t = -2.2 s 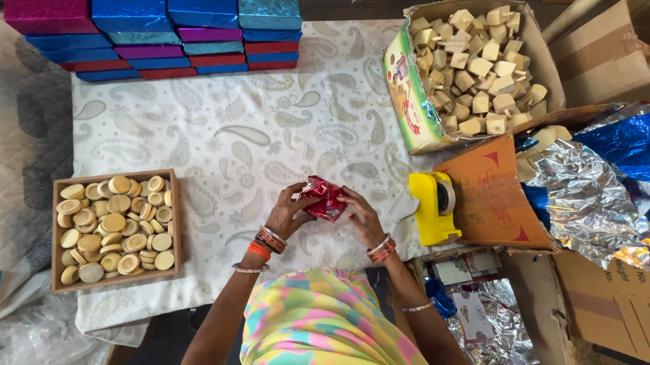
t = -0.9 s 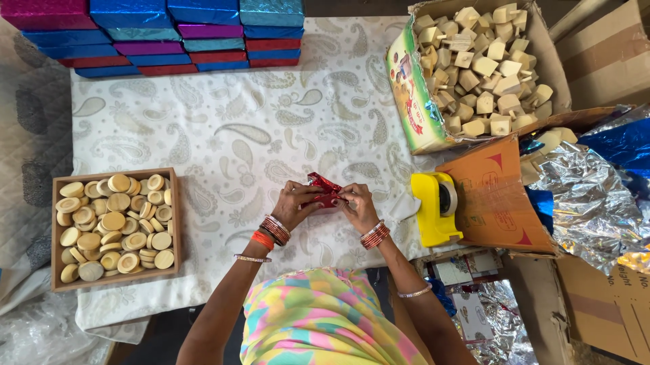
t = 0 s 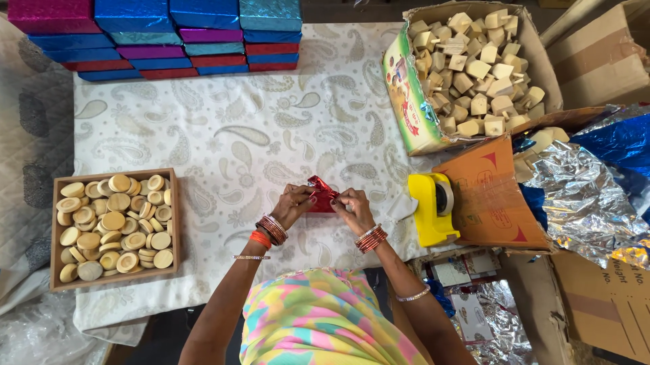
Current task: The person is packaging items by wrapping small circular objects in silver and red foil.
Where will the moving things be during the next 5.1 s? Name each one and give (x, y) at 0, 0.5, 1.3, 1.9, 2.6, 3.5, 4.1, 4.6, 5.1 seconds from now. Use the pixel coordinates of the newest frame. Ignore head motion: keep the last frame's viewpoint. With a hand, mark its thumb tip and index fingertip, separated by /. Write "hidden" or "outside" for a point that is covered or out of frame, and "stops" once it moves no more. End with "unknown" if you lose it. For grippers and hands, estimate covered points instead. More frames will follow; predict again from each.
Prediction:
left hand: (314, 202)/(313, 204) (315, 214)/(320, 209) (317, 218)/(323, 202) (321, 218)/(326, 204) (312, 214)/(320, 197) stops
right hand: (332, 205)/(333, 204) (338, 190)/(335, 185) (331, 197)/(329, 189) (327, 198)/(326, 182) (332, 193)/(328, 188) (335, 228)/(338, 204) (340, 222)/(334, 212) (337, 225)/(347, 197) (336, 224)/(342, 198)

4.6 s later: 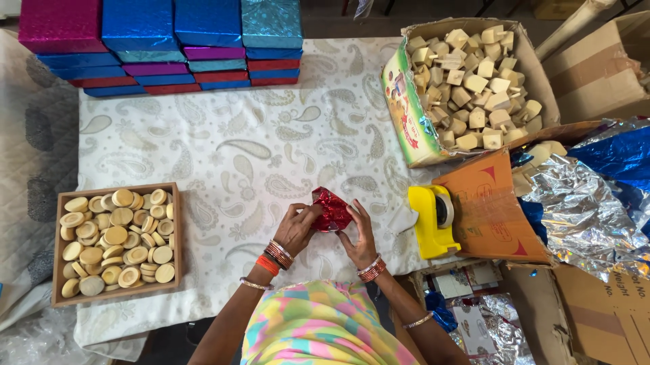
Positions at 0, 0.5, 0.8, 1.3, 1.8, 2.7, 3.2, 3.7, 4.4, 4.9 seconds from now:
right hand: (338, 234)/(348, 207) (337, 233)/(343, 207) (333, 236)/(333, 212) (336, 237)/(330, 218) (336, 204)/(334, 182) (342, 211)/(328, 205) (340, 213)/(332, 203) (345, 214)/(337, 208) (336, 229)/(332, 216) (337, 222)/(339, 218)

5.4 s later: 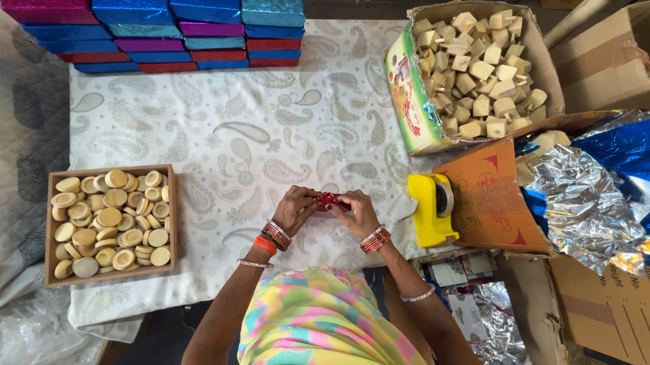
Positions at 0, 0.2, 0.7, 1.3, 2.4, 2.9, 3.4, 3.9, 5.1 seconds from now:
red foil-wrapped box: (327, 203) (328, 203) (324, 205) (323, 204) (320, 212) (321, 214) (319, 216) (320, 215) (323, 225)
left hand: (316, 207)/(321, 200) (316, 207)/(321, 199) (318, 220)/(318, 206) (318, 219)/(316, 205) (318, 226)/(315, 209) (315, 222)/(316, 212) (300, 202)/(305, 195) (311, 211)/(311, 204) (305, 213)/(305, 213)
right hand: (329, 208)/(334, 201) (330, 203)/(334, 199) (328, 197)/(328, 195) (328, 195)/(328, 192) (326, 202)/(327, 201) (329, 204)/(330, 202) (331, 210)/(331, 206) (329, 209)/(329, 204) (327, 221)/(326, 219)

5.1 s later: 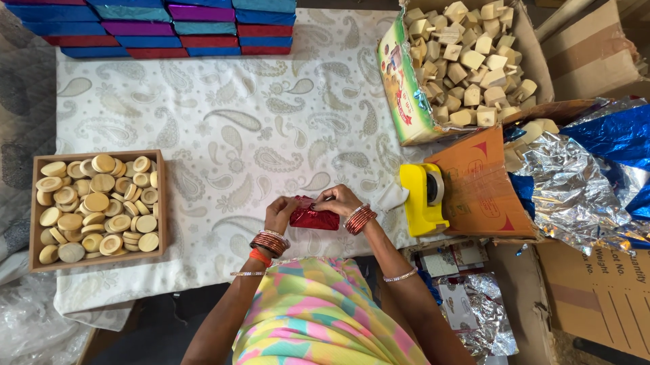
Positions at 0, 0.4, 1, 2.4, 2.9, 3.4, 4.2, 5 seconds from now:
red foil-wrapped box: (314, 214) (310, 226) (307, 232) (293, 199) stops
left hand: (295, 201)/(296, 201) (296, 220)/(283, 212) (299, 248)/(289, 223) (290, 219)/(273, 199) stops
right hand: (317, 209)/(316, 207) (312, 229)/(314, 226) (304, 249)/(308, 244) (449, 229)/(450, 216) (445, 227)/(437, 222) (445, 215)/(443, 214) (444, 230)/(455, 226) (434, 238)/(445, 233)

